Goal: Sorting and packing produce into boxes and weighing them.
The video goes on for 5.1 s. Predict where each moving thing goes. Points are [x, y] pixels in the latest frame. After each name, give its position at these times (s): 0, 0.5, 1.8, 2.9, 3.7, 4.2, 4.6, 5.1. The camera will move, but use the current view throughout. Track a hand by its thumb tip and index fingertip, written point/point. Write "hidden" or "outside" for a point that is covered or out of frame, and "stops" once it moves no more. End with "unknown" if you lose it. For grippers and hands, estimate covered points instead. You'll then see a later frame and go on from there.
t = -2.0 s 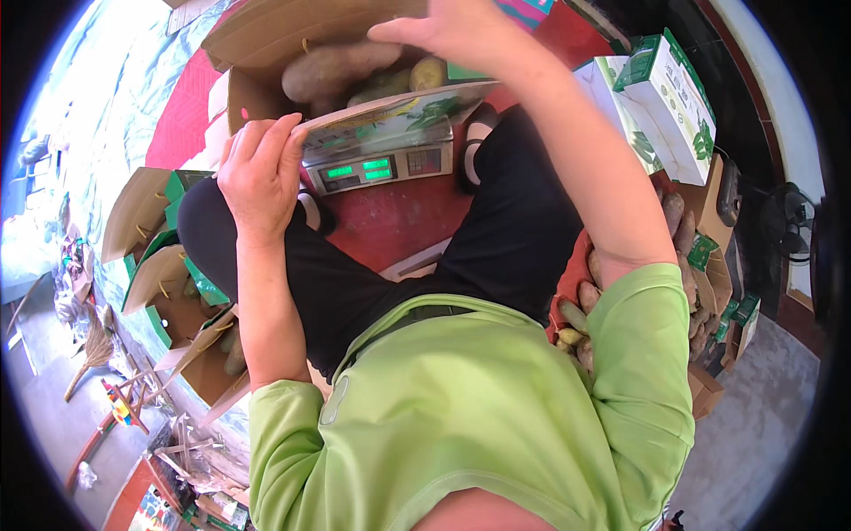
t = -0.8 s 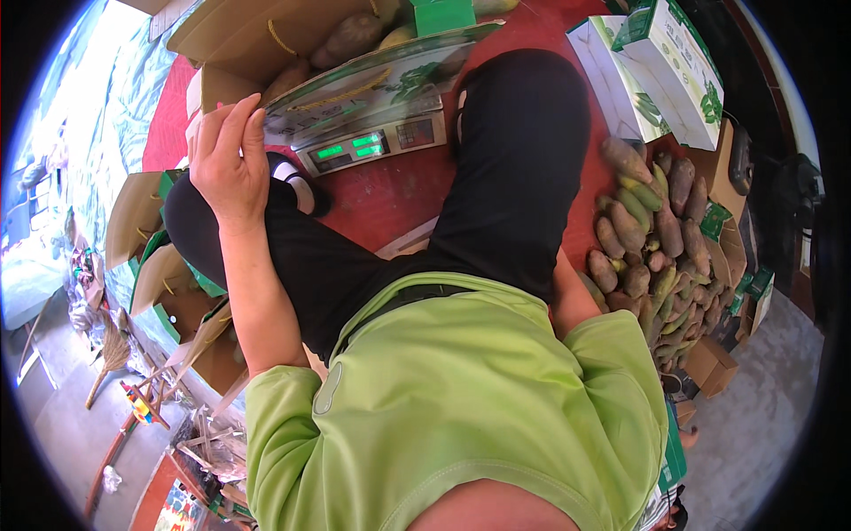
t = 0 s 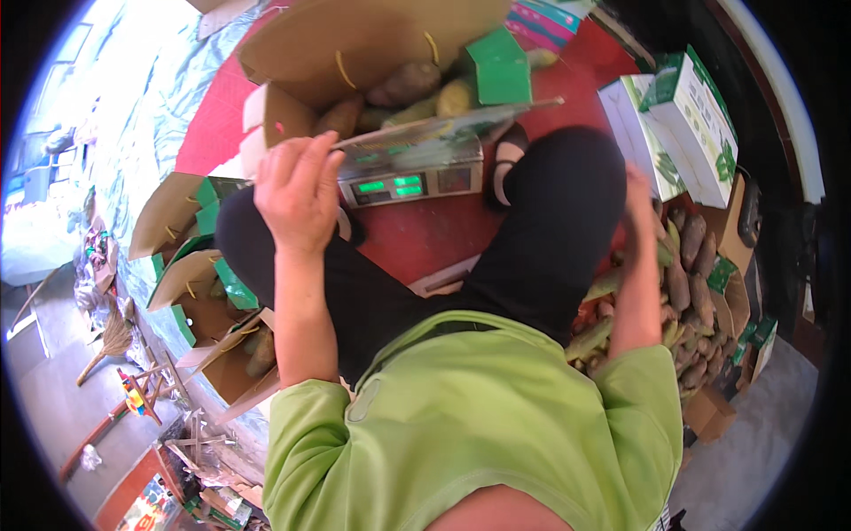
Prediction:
green and white cardboard radish box: [388, 93] [388, 92] [437, 84] [394, 89] stops
cardboard radish box with brown side flaps: [242, 361] [242, 361] [238, 373] [212, 392] [197, 429] [175, 431] stops
cardboard radish box with green side flaps: [202, 295] [202, 295] [202, 295] [202, 295] [202, 295] [199, 311] [206, 315] [262, 398]
left hand: [339, 153]/[331, 137] [359, 170]/[349, 151] [234, 418]/[238, 420] [272, 407]/[278, 401] [215, 413]/[233, 420] [203, 351]/[216, 358] [222, 370]/[227, 371] [284, 446]/[290, 445]
right hand: [613, 162]/[605, 160] [535, 2]/outside outside [257, 340]/[244, 332] [257, 335]/[244, 326] [208, 274]/[202, 256] [223, 260]/[224, 259] [278, 352]/[278, 350]

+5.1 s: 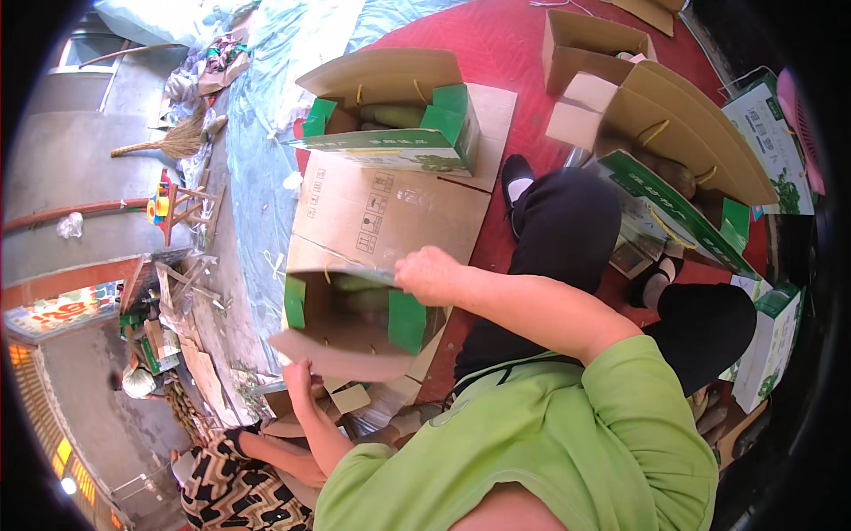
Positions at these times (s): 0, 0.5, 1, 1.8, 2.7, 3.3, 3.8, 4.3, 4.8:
green and white cardboard radish box: [669, 175] [669, 175] [669, 175] [669, 175] [668, 173] [635, 130] [418, 118] [427, 162] [427, 162]
cardboard radish box with green side flaps: [354, 316] [375, 342] [375, 342] [375, 342] [375, 342] [375, 342] [375, 342] [375, 342] hidden
cardboard radish box with green side flaps: [388, 119] [388, 119] [399, 116] [375, 262] stops
left hand: [307, 360]/[312, 363] [309, 231]/[291, 205] [358, 158]/[363, 156] [337, 301]/[342, 300] [654, 200]/[662, 202] [541, 126]/[542, 122] [338, 165]/[334, 169] [329, 194]/[329, 181] [561, 160]/[571, 148]
right hand: [414, 288]/[412, 285] [420, 282]/[417, 281] [434, 268]/[429, 265] [425, 268]/[428, 261] [750, 181]/[754, 175] [702, 81]/[702, 76] [488, 79]/[487, 75] [463, 110]/[473, 102] [676, 145]/[675, 140]

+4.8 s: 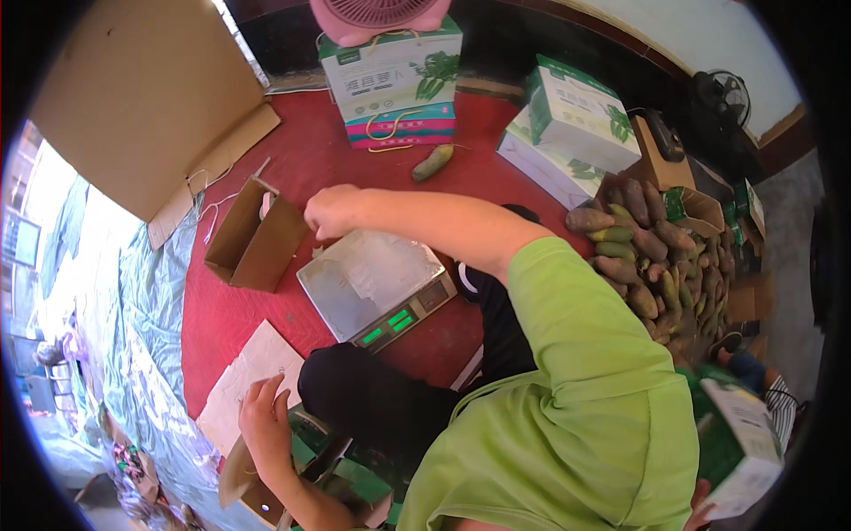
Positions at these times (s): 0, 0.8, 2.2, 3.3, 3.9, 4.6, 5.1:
green and white cardboard radish box: [580, 113] [580, 113] [580, 113] [595, 120] [593, 125] [578, 130] [497, 104]
left hand: [285, 395]/[280, 380] [378, 309]/[374, 296] [375, 327]/[375, 307] unknown
right hand: [324, 239]/[323, 233] [487, 154]/[489, 141] [516, 282]/[528, 267] [548, 162]/[569, 156] [535, 120]/[559, 118] [555, 169]/[553, 166] [571, 112]/[555, 113]

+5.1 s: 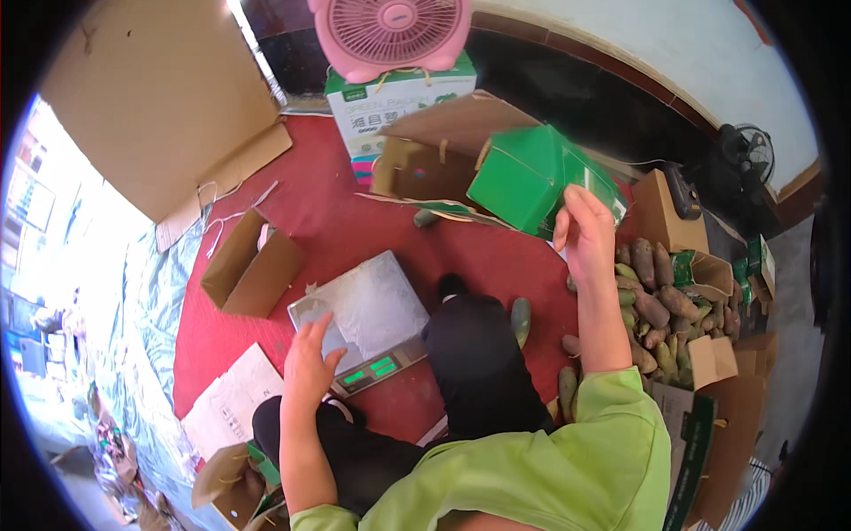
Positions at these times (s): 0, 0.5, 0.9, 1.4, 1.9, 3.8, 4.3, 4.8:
green and white cardboard radish box: [492, 173] [322, 278] [341, 298] [353, 302] [345, 304] [341, 303] [356, 301] [366, 297]
left hand: [341, 352]/[328, 316] [300, 357]/[299, 347] [317, 370]/[318, 352] [307, 381]/[316, 358] [309, 382]/[315, 357] [311, 378]/[322, 359] [304, 373]/[316, 353] [301, 364]/[308, 344]
right hand: [574, 188]/[557, 186] [442, 211]/[439, 232] [465, 257]/[462, 259] [517, 337]/[538, 324] [507, 338]/[524, 332] [330, 346]/[313, 337] [481, 263]/[471, 244] [509, 374]/[511, 367]

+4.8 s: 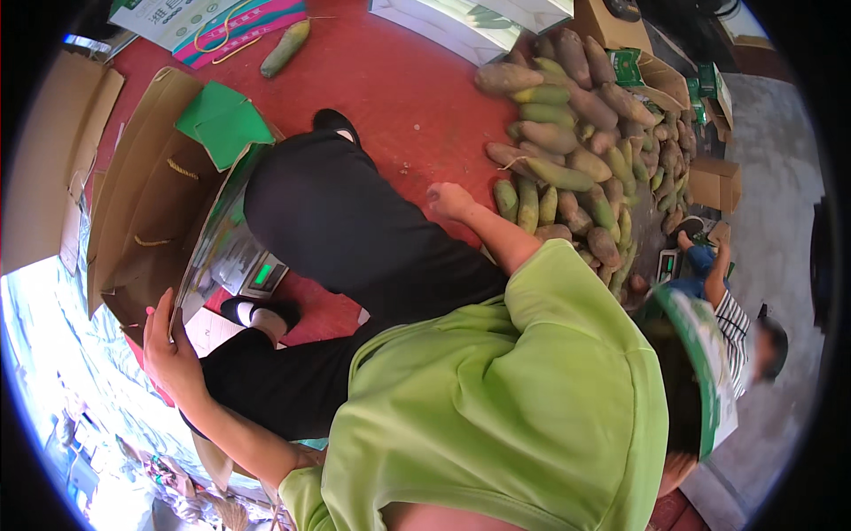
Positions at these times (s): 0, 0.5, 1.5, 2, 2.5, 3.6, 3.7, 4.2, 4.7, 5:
green and white cardboard radish box: [179, 206] [173, 210] [177, 212] [175, 228] [161, 238] [161, 253] [169, 234] [177, 228] stops
dark green radish with yellow tip: hidden [490, 239] [412, 163] [362, 149] [142, 122] [240, 173] stops
tapered brown radish: [512, 158] [507, 154] [383, 85] stops
left hand: [172, 317]/[166, 293] [169, 324]/[163, 296] [173, 332]/[163, 298] [180, 328]/[172, 298] [182, 324]/[178, 298] [183, 328]/[180, 305] [185, 327]/[180, 302] [183, 338]/[176, 308] stops
right hand: [430, 204]/[431, 194] [500, 162]/[492, 154] [402, 193]/[420, 161] [395, 148]/[399, 122] unknown

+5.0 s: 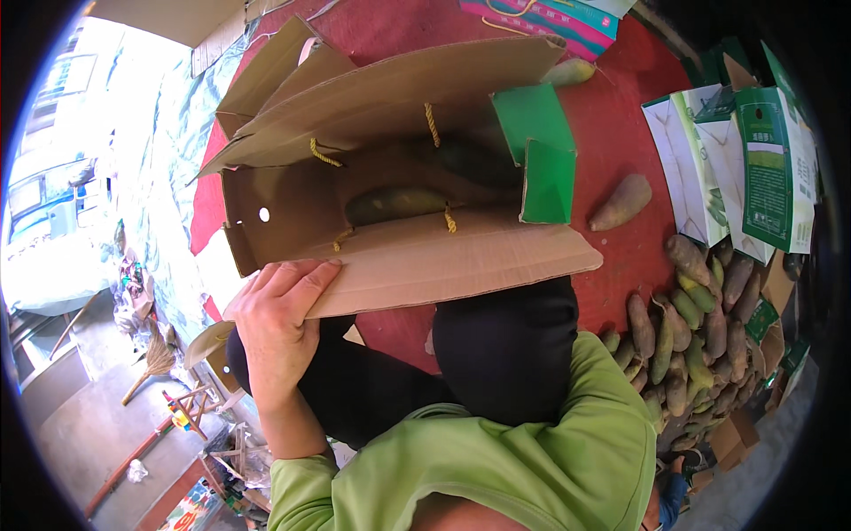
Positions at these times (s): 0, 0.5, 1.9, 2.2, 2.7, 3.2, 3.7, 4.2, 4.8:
green and white cardboard radish box: [392, 183] [385, 185] [366, 191] [367, 192] [374, 198] [396, 189] [374, 191] [364, 205] [371, 198]
long brown radish: hidden hidden [655, 269] [583, 285] hidden hidden hidden hidden hidden
left hand: [313, 299]/[330, 264] [316, 294]/[332, 265] [327, 271]/[347, 257] [332, 267]/[348, 252] [327, 272]/[341, 253] [320, 289]/[335, 270] [325, 294]/[340, 277] [333, 304]/[349, 278] [195, 248]/[203, 231]
right hand: [546, 270]/[549, 267] [538, 264]/[539, 261] [680, 243]/[678, 220] [672, 169]/[650, 109] [387, 118]/[404, 72] [624, 228]/[624, 218] [617, 262]/[615, 262] [659, 148]/[657, 141] [543, 109]/[525, 90]

